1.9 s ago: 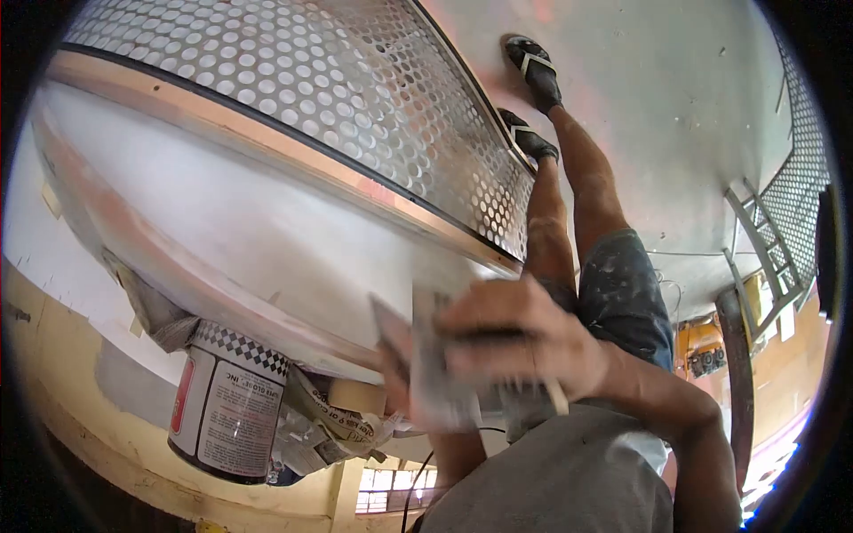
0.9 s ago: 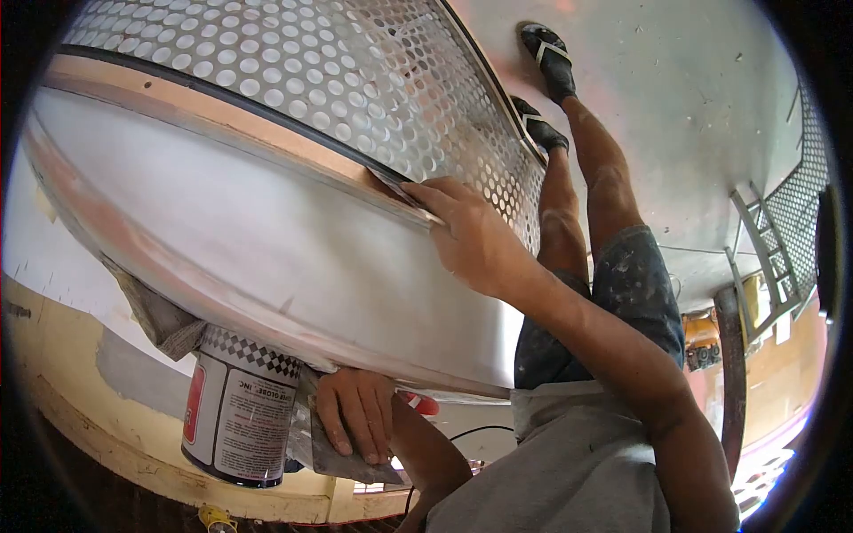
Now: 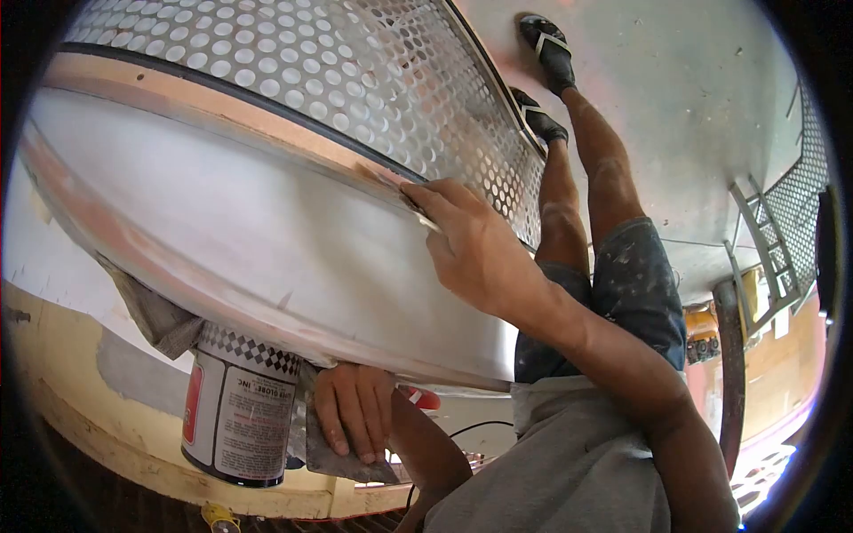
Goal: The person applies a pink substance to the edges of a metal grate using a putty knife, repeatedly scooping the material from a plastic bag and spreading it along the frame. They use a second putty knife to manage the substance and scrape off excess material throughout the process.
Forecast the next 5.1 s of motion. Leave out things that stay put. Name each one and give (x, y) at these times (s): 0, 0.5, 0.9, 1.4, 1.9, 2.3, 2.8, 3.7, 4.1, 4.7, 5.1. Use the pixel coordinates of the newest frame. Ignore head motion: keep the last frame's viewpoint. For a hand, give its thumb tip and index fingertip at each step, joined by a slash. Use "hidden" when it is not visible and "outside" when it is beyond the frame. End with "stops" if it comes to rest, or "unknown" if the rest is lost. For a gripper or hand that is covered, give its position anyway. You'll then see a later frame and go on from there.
dark metal putty knife: (404, 197) (393, 249) (476, 460) (403, 259) (293, 254) (411, 297) (233, 453) hidden hidden (156, 190) (186, 158)
pink-smeared putty knife: (344, 444) (343, 443) (461, 380) (591, 395) (657, 336) (614, 527) (456, 516) hidden hidden (607, 456) (668, 377)
left hand: (321, 431)/(338, 447) (333, 443)/(340, 452) (414, 373)/(439, 339) (555, 378)/(586, 363) (619, 333)/(643, 300) (550, 477)/(590, 448) (438, 481)/(420, 465) unknown
right hand: (440, 234)/(416, 182) (435, 279)/(406, 237) (496, 458)/(454, 464) (438, 254)/(422, 281) (278, 253)/(322, 256) (392, 280)/(409, 305) (198, 467)/(239, 451) unknown

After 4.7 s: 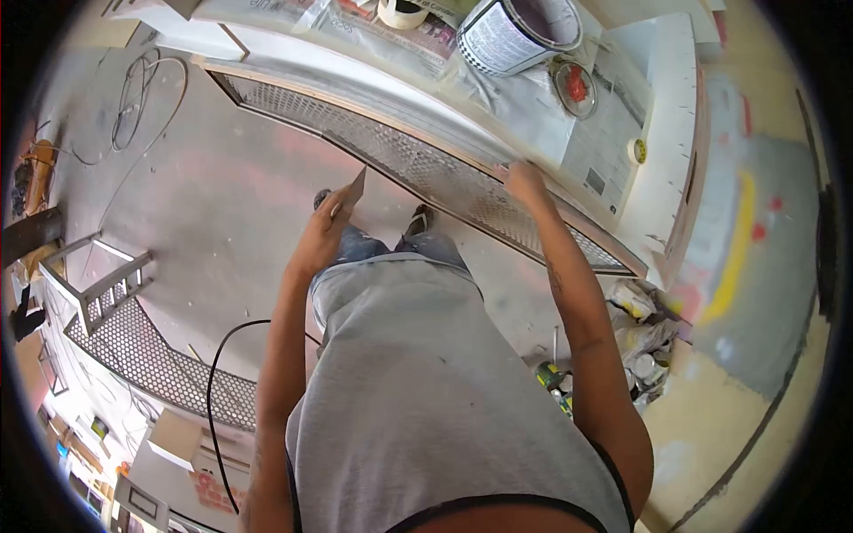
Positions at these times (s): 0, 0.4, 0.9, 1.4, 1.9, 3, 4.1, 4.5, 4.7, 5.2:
dark metal putty knife: (504, 171) (491, 175) (486, 163) (475, 164) (463, 166) (439, 146) (445, 183) (463, 192) (485, 199) (427, 133)
pink-smeared putty knife: (350, 195) (335, 212) (329, 214) (317, 223) (307, 222) (303, 228) (389, 195) (420, 193) (403, 217) (323, 239)
left hand: (349, 206)/(353, 187) (339, 226)/(341, 215) (333, 229)/(335, 219) (320, 234)/(326, 231) (308, 234)/(316, 230) (298, 243)/(305, 239) (365, 173)/(395, 171) (403, 219)/(438, 171) (374, 236)/(420, 213) (309, 262)/(330, 224)
right hand: (498, 170)/(510, 175) (502, 181)/(499, 174) (495, 174)/(491, 164) (483, 175)/(482, 162) (470, 173)/(472, 163) (442, 158)/(446, 146) (439, 182)/(446, 155) (483, 200)/(473, 189) (496, 201)/(485, 184) (434, 145)/(433, 139)

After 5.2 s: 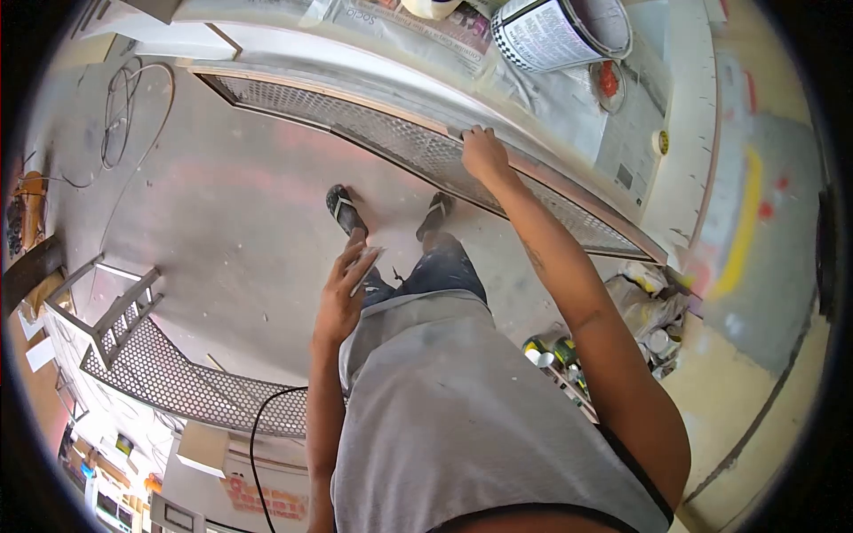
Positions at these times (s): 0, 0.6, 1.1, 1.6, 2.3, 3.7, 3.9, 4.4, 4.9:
dark metal putty knife: (460, 133) (446, 135) (441, 143) (491, 244) (636, 227) (453, 146) (465, 150) (496, 164) (530, 181)
pink-smeared putty knife: (368, 268) (319, 266) (314, 244) (455, 225) (596, 266) (490, 305) (487, 306) (493, 295) (500, 285)
left hand: (354, 293)/(376, 253) (314, 286)/(324, 250) (317, 265)/(318, 231) (430, 201)/(454, 203) (580, 282)/(613, 252) (496, 312)/(491, 291) (495, 312)/(488, 291) (500, 304)/(492, 283) (506, 297)/(497, 276)
right hand: (469, 146)/(466, 140) (456, 148)/(458, 137) (453, 154)/(455, 139) (470, 244)/(482, 211) (648, 236)/(632, 231) (474, 142)/(454, 134) (484, 145)/(464, 138) (516, 160)/(498, 150) (550, 182)/(533, 169)

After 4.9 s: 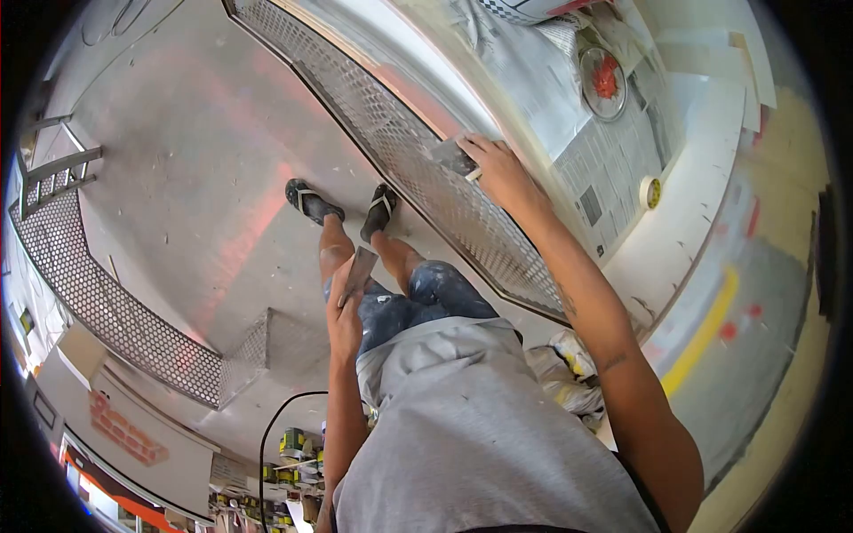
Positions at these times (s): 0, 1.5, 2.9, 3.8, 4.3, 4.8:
dark metal putty knife: (454, 156) (374, 73) (480, 190) (506, 214) (482, 157) (443, 113)
pink-smeared putty knife: (357, 274) (390, 282) (390, 277) (429, 335) (342, 352) (325, 351)
left hand: (359, 294)/(357, 259) (347, 272)/(375, 256) (352, 262)/(376, 247) (415, 309)/(438, 292) (301, 343)/(324, 317) (288, 348)/(308, 323)
right hand: (482, 168)/(464, 141) (394, 80)/(370, 62) (507, 199)/(479, 175) (508, 226)/(510, 206) (482, 168)/(489, 168) (446, 122)/(454, 127)

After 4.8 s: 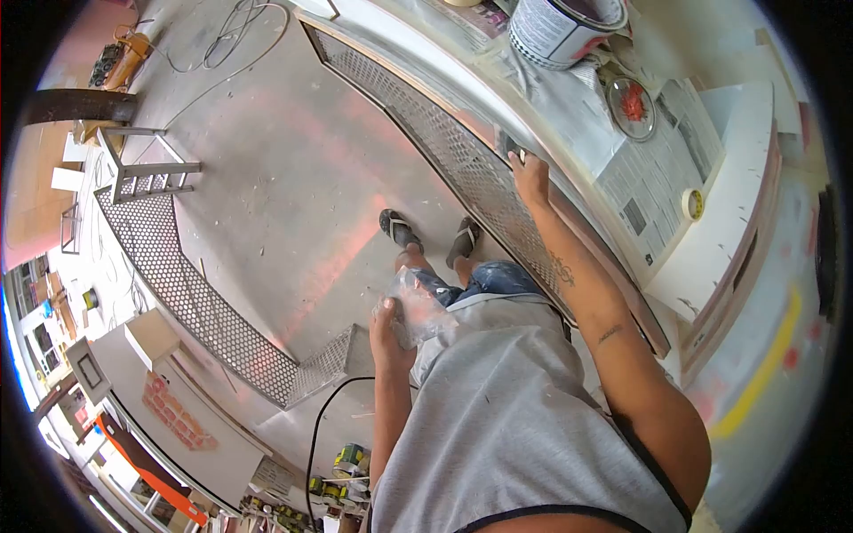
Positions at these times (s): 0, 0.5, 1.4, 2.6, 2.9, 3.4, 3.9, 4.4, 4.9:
dark metal putty knife: (508, 145) (487, 128) (458, 170) (592, 244) (309, 258) (306, 197) (385, 237) (573, 360) (414, 464)
pink-smeared putty knife: (413, 309) (411, 309) (418, 275) (408, 212) (311, 184) (230, 217) (236, 240) (386, 374) (443, 385)
left hand: (386, 302)/(403, 288) (380, 306)/(396, 292) (389, 273)/(403, 260) (405, 235)/(430, 196) (290, 152)/(334, 159) (211, 170)/(254, 180) (211, 198)/(261, 204) (378, 341)/(420, 361) (443, 370)/(459, 380)
right hand: (511, 152)/(517, 156) (489, 135)/(497, 140) (457, 170)/(449, 160) (583, 270)/(580, 209) (302, 284)/(275, 239) (295, 224)/(284, 189) (359, 275)/(378, 238) (581, 377)/(547, 381) (432, 482)/(432, 453)

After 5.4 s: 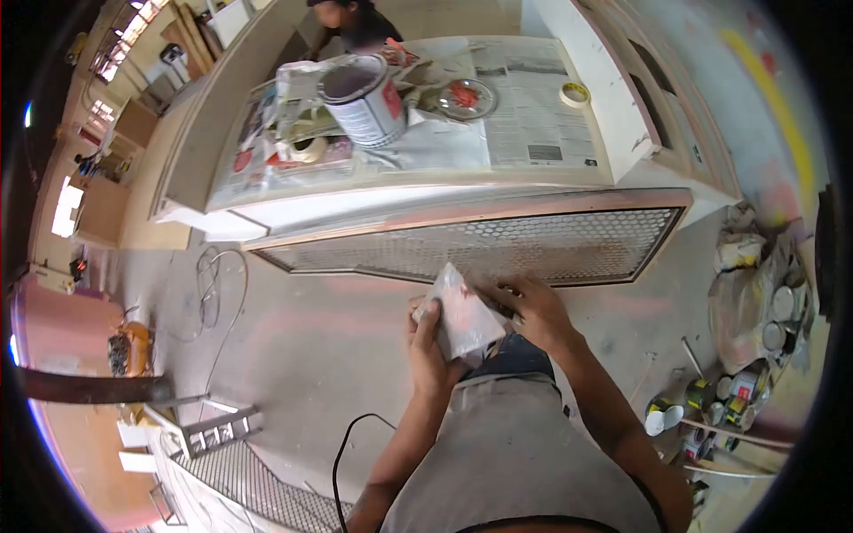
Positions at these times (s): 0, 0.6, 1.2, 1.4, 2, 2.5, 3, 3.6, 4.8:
dark metal putty knife: (496, 300) (491, 290) (489, 293) (464, 312) (459, 238) (495, 281) (477, 297) (484, 233) (485, 230)
pink-smeared putty knife: (462, 313) (460, 285) (454, 301) (449, 304) (433, 296) (447, 293) (457, 282) (455, 300) (457, 300)
left hand: (433, 303)/(438, 301) (461, 295)/(458, 274) (441, 295)/(453, 291) (434, 296)/(448, 293) (418, 289)/(430, 284) (430, 288)/(445, 279) (452, 288)/(461, 281) (453, 309)/(459, 293) (452, 308)/(460, 293)
right hand: (507, 312)/(489, 289) (501, 291)/(497, 283) (486, 304)/(491, 287) (463, 316)/(457, 305) (466, 251)/(461, 236) (482, 291)/(484, 278) (482, 298)/(478, 285) (489, 246)/(481, 230) (490, 240)/(480, 226)

